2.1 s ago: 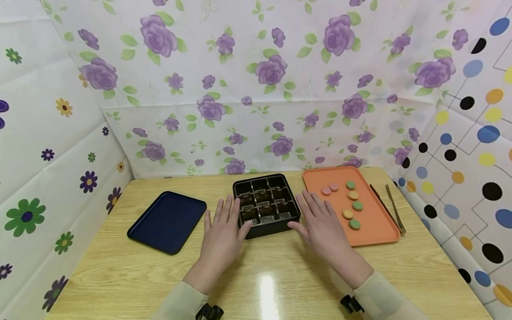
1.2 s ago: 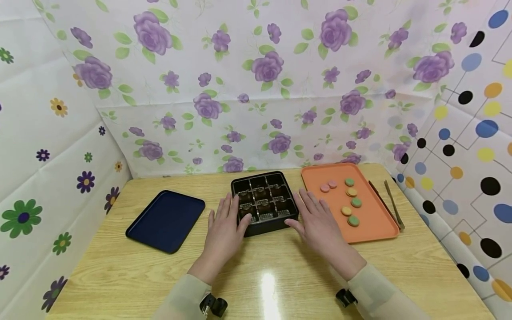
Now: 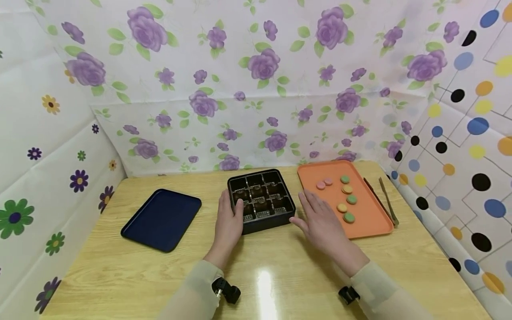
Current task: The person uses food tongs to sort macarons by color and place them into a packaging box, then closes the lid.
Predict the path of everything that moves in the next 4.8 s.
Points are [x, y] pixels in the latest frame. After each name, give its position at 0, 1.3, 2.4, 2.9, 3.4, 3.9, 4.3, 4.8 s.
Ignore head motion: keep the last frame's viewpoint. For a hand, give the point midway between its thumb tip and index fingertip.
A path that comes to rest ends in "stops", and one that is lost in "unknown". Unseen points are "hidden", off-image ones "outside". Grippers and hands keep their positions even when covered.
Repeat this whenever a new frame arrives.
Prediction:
right hand: [292, 205] [327, 196] [371, 194] [383, 199] [386, 203] [383, 203] [380, 204] [385, 204]

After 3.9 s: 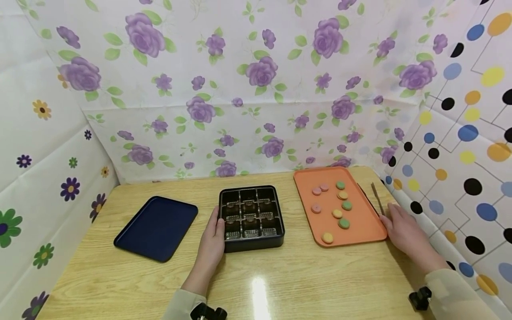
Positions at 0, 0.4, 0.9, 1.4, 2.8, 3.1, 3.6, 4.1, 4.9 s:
metal food tongs: [377, 204] [375, 205] [378, 205] [377, 206] [381, 200] [380, 197] [372, 195] [362, 197] [347, 205]
right hand: [379, 208] [375, 208] [381, 208] [379, 210] [384, 207] [382, 204] [375, 203] [364, 204] [350, 210]

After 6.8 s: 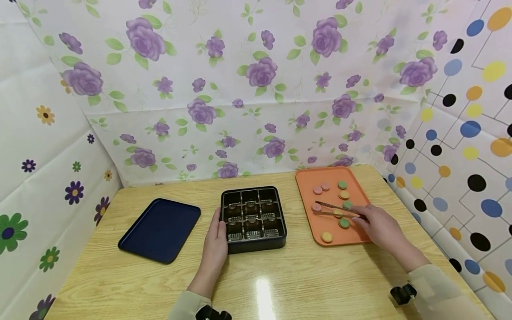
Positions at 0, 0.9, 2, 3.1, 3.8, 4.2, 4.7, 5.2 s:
metal food tongs: [339, 211] [339, 210] [333, 203] [312, 199] [300, 198] [294, 198] [289, 198] [289, 198]
pink macaron: [317, 207] [316, 206] [312, 196] [290, 193] [277, 193] [272, 193] stops
right hand: [344, 213] [344, 214] [339, 209] [318, 204] [305, 202] [299, 202] [295, 201] [294, 201]

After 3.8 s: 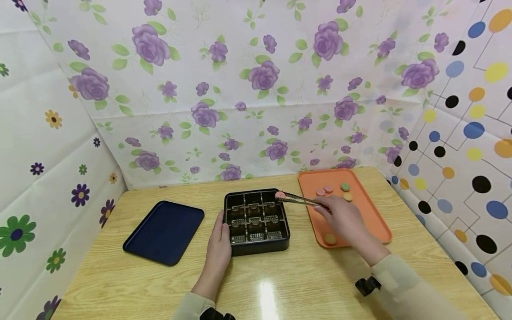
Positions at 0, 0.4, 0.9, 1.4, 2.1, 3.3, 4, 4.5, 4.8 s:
metal food tongs: [302, 200] [297, 200] [292, 200] [292, 200] [292, 198] [325, 191] [334, 191] [336, 193] [337, 194]
pink macaron: [280, 195] [274, 195] [271, 196] [270, 196] [271, 203] stops
right hand: [308, 204] [302, 203] [298, 203] [297, 203] [299, 202] [332, 198] [339, 196] [342, 199] [341, 200]

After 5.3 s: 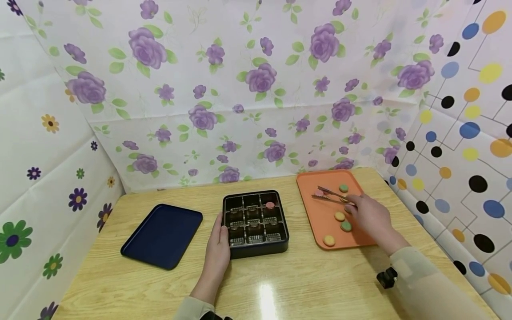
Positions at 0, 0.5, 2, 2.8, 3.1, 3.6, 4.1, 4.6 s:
metal food tongs: [335, 196] [335, 198] [335, 200] [319, 200] [312, 203] [299, 208] [294, 211] [292, 212]
pink macaron: [318, 194] [318, 194] [315, 194] [298, 196] [290, 198] [276, 205] [271, 209] [270, 211]
right hand: [340, 202] [339, 204] [340, 205] [325, 206] [318, 207] [306, 211] [301, 213] [299, 214]

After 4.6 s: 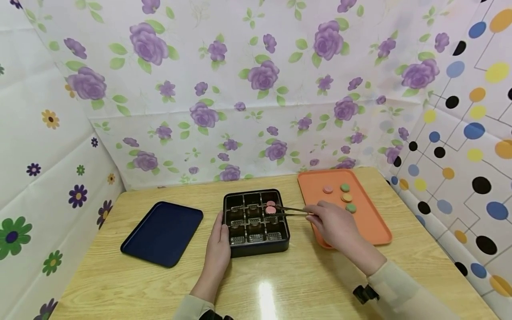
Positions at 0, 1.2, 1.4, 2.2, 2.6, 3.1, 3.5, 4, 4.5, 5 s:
metal food tongs: [294, 212] [295, 211] [302, 209] [332, 198] [341, 194] stops
pink macaron: [270, 210] [274, 220] stops
right hand: [300, 213] [303, 213] [307, 211] [337, 205] [347, 201] stops

